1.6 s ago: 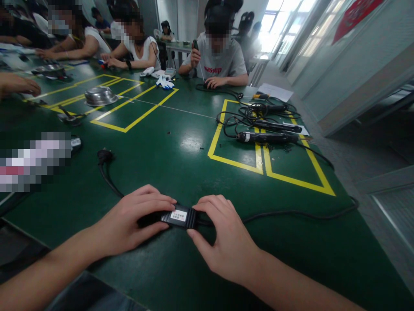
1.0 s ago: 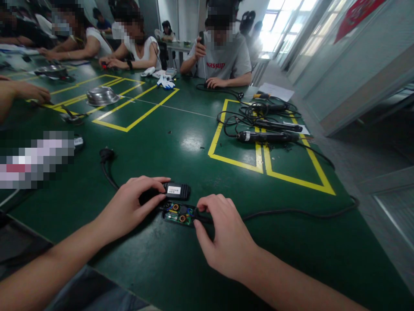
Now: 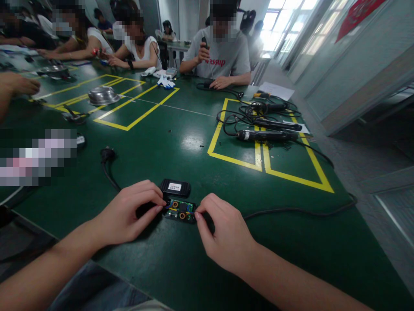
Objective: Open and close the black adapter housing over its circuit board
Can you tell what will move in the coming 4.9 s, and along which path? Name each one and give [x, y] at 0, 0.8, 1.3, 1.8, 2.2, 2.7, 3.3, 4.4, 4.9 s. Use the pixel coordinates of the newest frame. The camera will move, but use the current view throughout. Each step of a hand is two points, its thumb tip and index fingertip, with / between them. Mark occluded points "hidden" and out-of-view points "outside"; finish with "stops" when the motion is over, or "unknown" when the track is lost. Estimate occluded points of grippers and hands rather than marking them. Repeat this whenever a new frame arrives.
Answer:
black adapter cover with white label: [176, 187] [176, 187] [176, 187] [170, 221] [173, 215] [181, 211] [180, 209] [179, 190] [179, 190]
left hand: [159, 203]/[163, 209] [161, 204]/[164, 209] [163, 194]/[171, 185] [166, 223]/[181, 209] [167, 224]/[181, 204] [174, 216]/[188, 206] [172, 214]/[188, 205] [161, 206]/[166, 206] [162, 204]/[166, 208]
right hand: [200, 213]/[197, 220] [202, 213]/[199, 221] [203, 217]/[197, 199] [187, 228]/[187, 210] [187, 227]/[190, 195] [187, 223]/[188, 201] [185, 220]/[187, 208] [196, 212]/[194, 213] [201, 208]/[199, 218]

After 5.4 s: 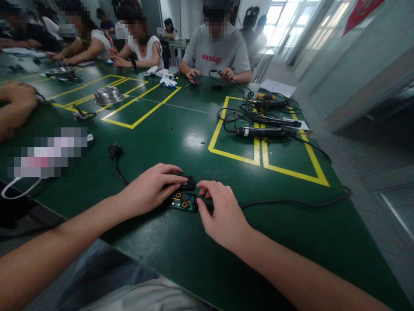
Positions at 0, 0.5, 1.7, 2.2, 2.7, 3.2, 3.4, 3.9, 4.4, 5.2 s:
black adapter cover with white label: [182, 183] [184, 193] [181, 180] [181, 181] [181, 181] [183, 180] [182, 204] [183, 199] hidden hidden
left hand: [179, 184]/[187, 182] [180, 200]/[193, 189] [177, 183]/[178, 182] [170, 202]/[166, 205] [166, 198]/[164, 206] [185, 187]/[189, 176] [179, 210]/[190, 199] [187, 206]/[198, 185] [205, 218]/[207, 182] [207, 216]/[212, 182]
right hand: [202, 199]/[194, 191] [202, 214]/[199, 180] [196, 205]/[196, 203] [195, 206]/[195, 208] [201, 203]/[199, 212] [205, 203]/[201, 187] [209, 203]/[203, 183] [207, 201]/[202, 183] [207, 199]/[206, 176] [173, 247]/[178, 187]

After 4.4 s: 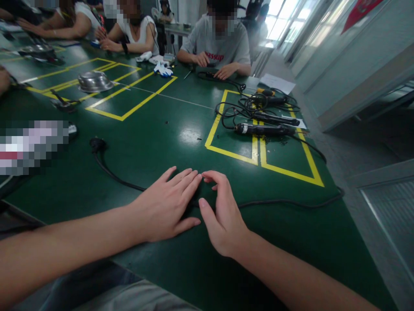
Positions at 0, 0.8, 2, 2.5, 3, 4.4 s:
left hand: [200, 219]/[203, 180] [202, 216]/[208, 181] [184, 233]/[187, 224] [187, 246]/[172, 248] [186, 243]/[161, 245] [204, 250]/[189, 255]
right hand: [203, 199]/[202, 175] [166, 250]/[172, 186] [188, 214]/[190, 188] [197, 215]/[192, 201] [185, 215]/[190, 188] [206, 217]/[201, 193]

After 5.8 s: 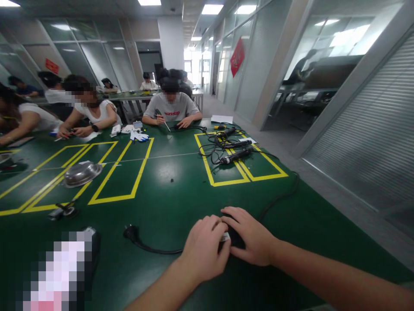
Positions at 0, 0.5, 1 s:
left hand: [224, 240]/[225, 236] [218, 244]/[225, 232] [217, 238]/[223, 226]
right hand: [229, 248]/[218, 224] [222, 247]/[218, 219] [219, 242]/[221, 214]

